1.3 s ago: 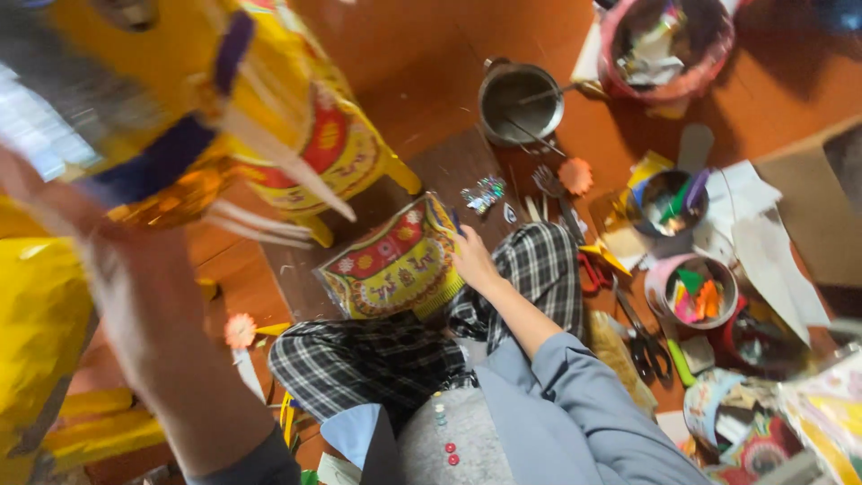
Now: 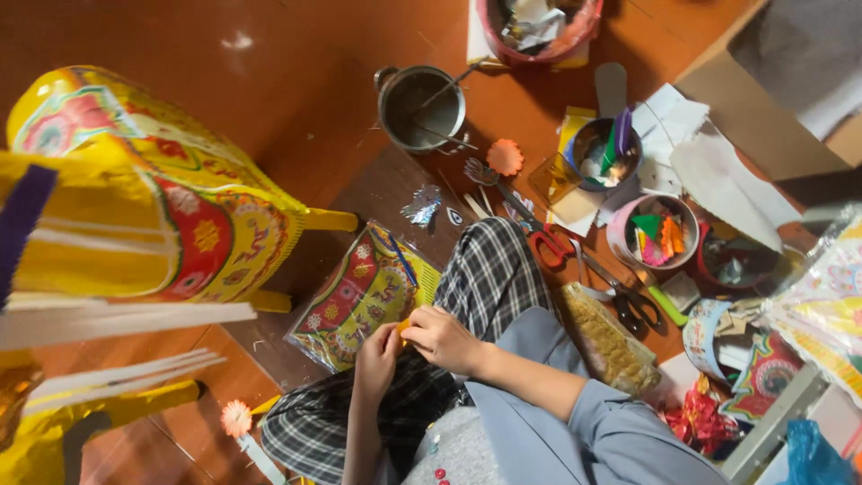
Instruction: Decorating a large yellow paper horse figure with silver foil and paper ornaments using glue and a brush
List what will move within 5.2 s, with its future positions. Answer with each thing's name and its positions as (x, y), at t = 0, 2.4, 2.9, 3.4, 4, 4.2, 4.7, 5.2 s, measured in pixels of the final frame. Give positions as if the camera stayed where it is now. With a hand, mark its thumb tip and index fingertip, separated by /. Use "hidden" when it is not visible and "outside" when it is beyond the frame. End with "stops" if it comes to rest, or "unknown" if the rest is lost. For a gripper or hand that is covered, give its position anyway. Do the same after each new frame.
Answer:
folded yellow paper ear: (403, 330) hidden hidden hidden (381, 312) (365, 310) (377, 314) (374, 311)
right hand: (405, 339)/(404, 338) (370, 156)/(386, 124) (393, 170)/(391, 142) (400, 173)/(402, 143) (385, 299)/(351, 297) (385, 312)/(349, 306) (392, 300)/(359, 286) (380, 307)/(349, 293)

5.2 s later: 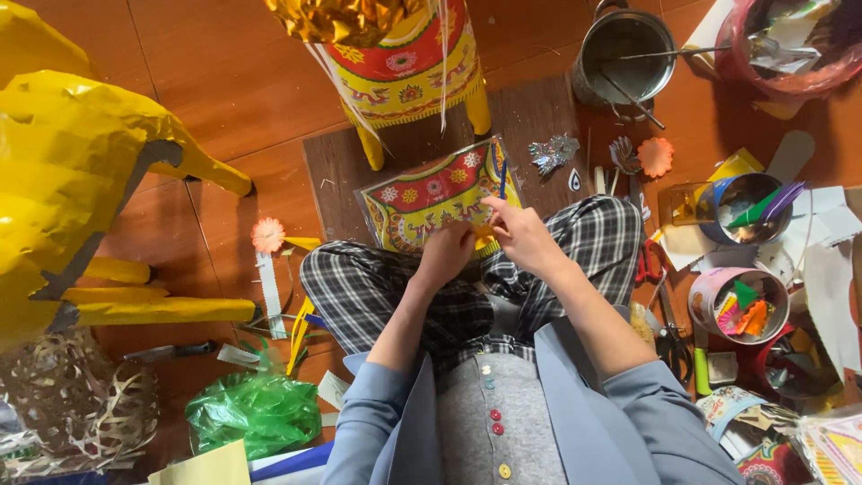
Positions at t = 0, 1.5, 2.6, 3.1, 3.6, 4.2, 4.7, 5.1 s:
folded yellow paper ear: (481, 233) (503, 275) (521, 216) (518, 240) (514, 223) (511, 225) (509, 228) (502, 235)
left hand: (475, 233)/(476, 230) (484, 279)/(483, 282) (517, 234)/(525, 229) (516, 240)/(531, 242) (498, 232)/(505, 219) (501, 236)/(512, 228) (500, 241)/(507, 237) (498, 244)/(500, 244)
right hand: (491, 233)/(478, 203) (542, 273)/(544, 277) (648, 232)/(641, 201) (537, 251)/(534, 226) (518, 246)/(519, 238) (508, 227)/(517, 221) (505, 231)/(536, 184) (500, 236)/(526, 196)

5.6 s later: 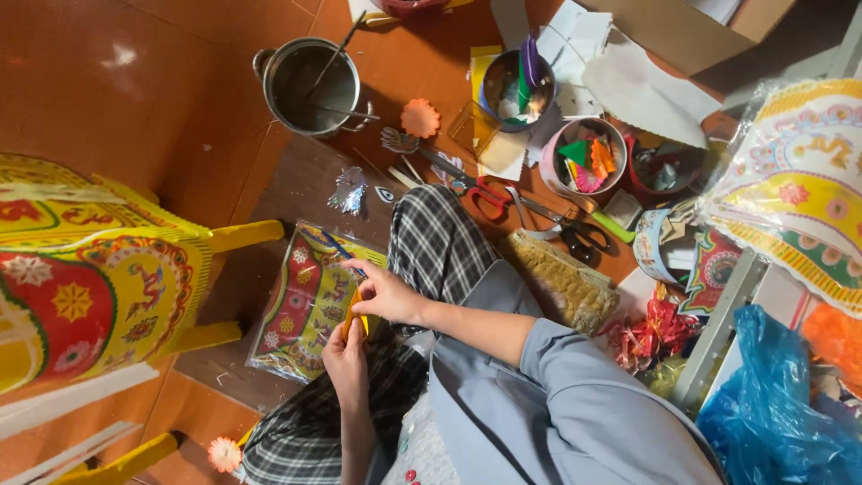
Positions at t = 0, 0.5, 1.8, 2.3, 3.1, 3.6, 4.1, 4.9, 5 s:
folded yellow paper ear: (356, 318) (357, 322) hidden hidden (334, 306) stops
folded yellow paper ear: hidden hidden hidden hidden hidden hidden (360, 347) (409, 319) (428, 296)
left hand: (357, 323)/(361, 322) (360, 333)/(368, 332) (340, 341)/(330, 335) (369, 326)/(346, 328) (363, 355)/(356, 346) (363, 330)/(368, 325) (377, 351)/(377, 352) (405, 330)/(415, 327) (421, 308)/(430, 302)
right hand: (351, 312)/(340, 263) (356, 305)/(348, 263) (368, 272)/(365, 269) unknown

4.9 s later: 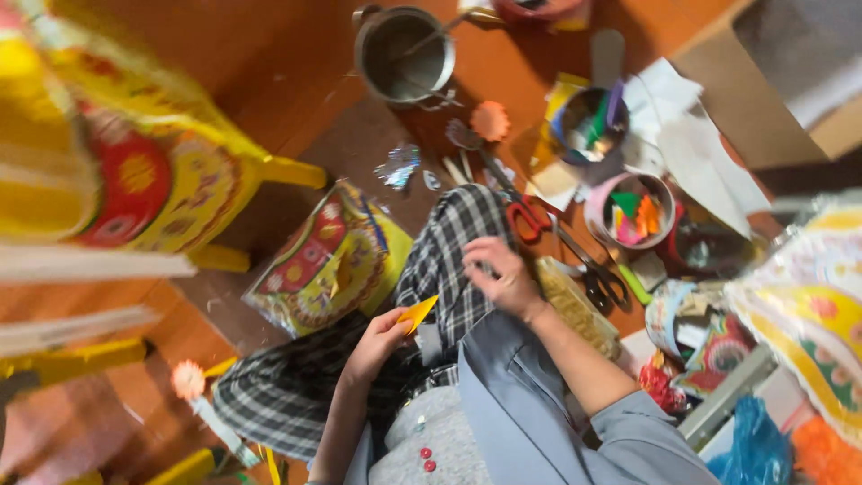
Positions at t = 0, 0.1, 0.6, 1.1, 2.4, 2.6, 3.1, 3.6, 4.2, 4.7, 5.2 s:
folded yellow paper ear: (419, 313) (445, 296) (517, 257) (517, 234) stops
bunch of green and purple paper cutouts: (606, 113) (606, 113) (606, 113) (606, 113) (607, 114) (603, 114) (571, 118) (576, 112) stops
left hand: (412, 322)/(421, 322) (435, 306)/(445, 303) (507, 260)/(514, 262) (508, 237)/(517, 241) (506, 230)/(512, 237) (507, 230)/(513, 236) (505, 232)/(514, 235) (504, 231)/(515, 236) (511, 233)/(521, 238) stops
right hand: (465, 269)/(464, 264) (514, 245)/(513, 235) (537, 238)/(542, 229) (517, 181)/(516, 174) (590, 154)/(584, 144) (582, 158)/(573, 143) (575, 147)/(578, 127) (566, 158)/(573, 137) (610, 216)/(654, 188) (653, 219)/(656, 190) (661, 216)/(655, 189)

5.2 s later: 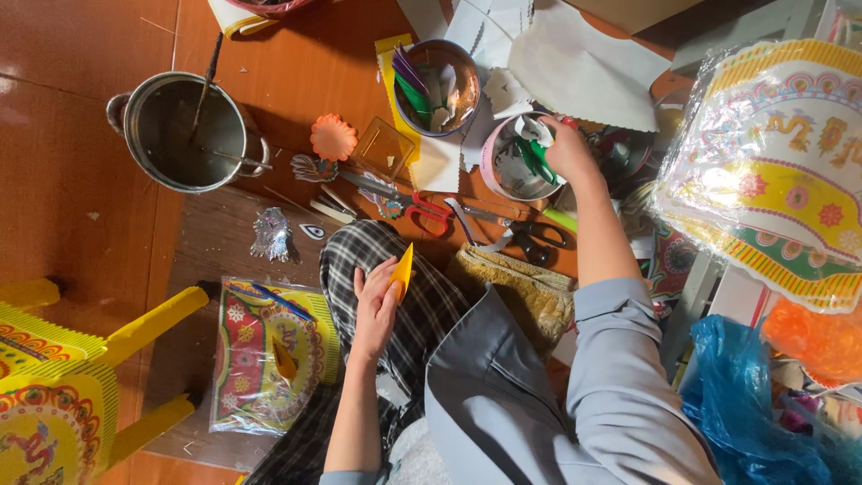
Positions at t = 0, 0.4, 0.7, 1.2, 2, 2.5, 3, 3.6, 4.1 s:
stack of orange, green, pink and white paper ornaments: (540, 148) (538, 153) (539, 154) (526, 148) (517, 151) (512, 152) stops
right hand: (553, 153)/(535, 123) (537, 152)/(533, 120) (538, 147)/(536, 118) (492, 169)/(524, 136) (502, 169)/(508, 156) (511, 168)/(513, 157) (595, 155)/(589, 148) (614, 171)/(595, 151) (612, 159)/(608, 152)

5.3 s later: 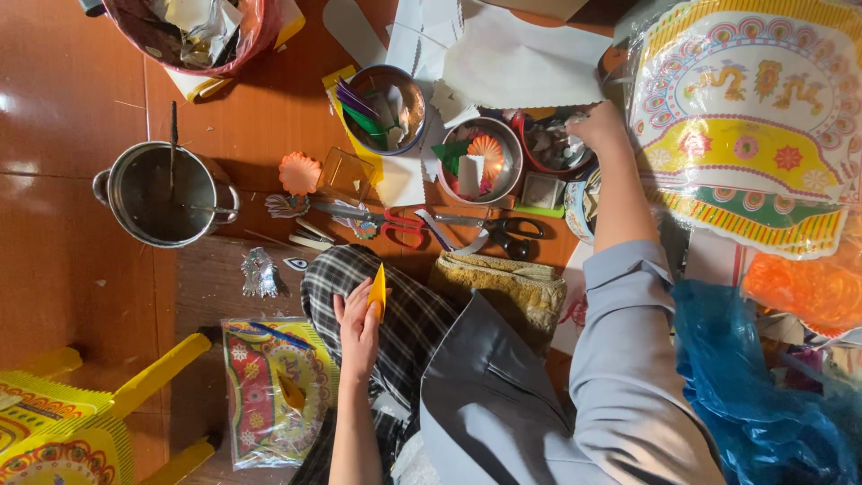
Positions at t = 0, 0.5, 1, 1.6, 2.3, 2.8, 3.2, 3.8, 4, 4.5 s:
right hand: (566, 129)/(579, 121) (575, 124)/(580, 125) (564, 139)/(557, 139) (569, 144)/(576, 149) (558, 135)/(561, 137) (556, 125)/(580, 121) (552, 153)/(559, 153) (574, 145)/(577, 139) (579, 148)/(580, 140) (585, 138)/(590, 135)

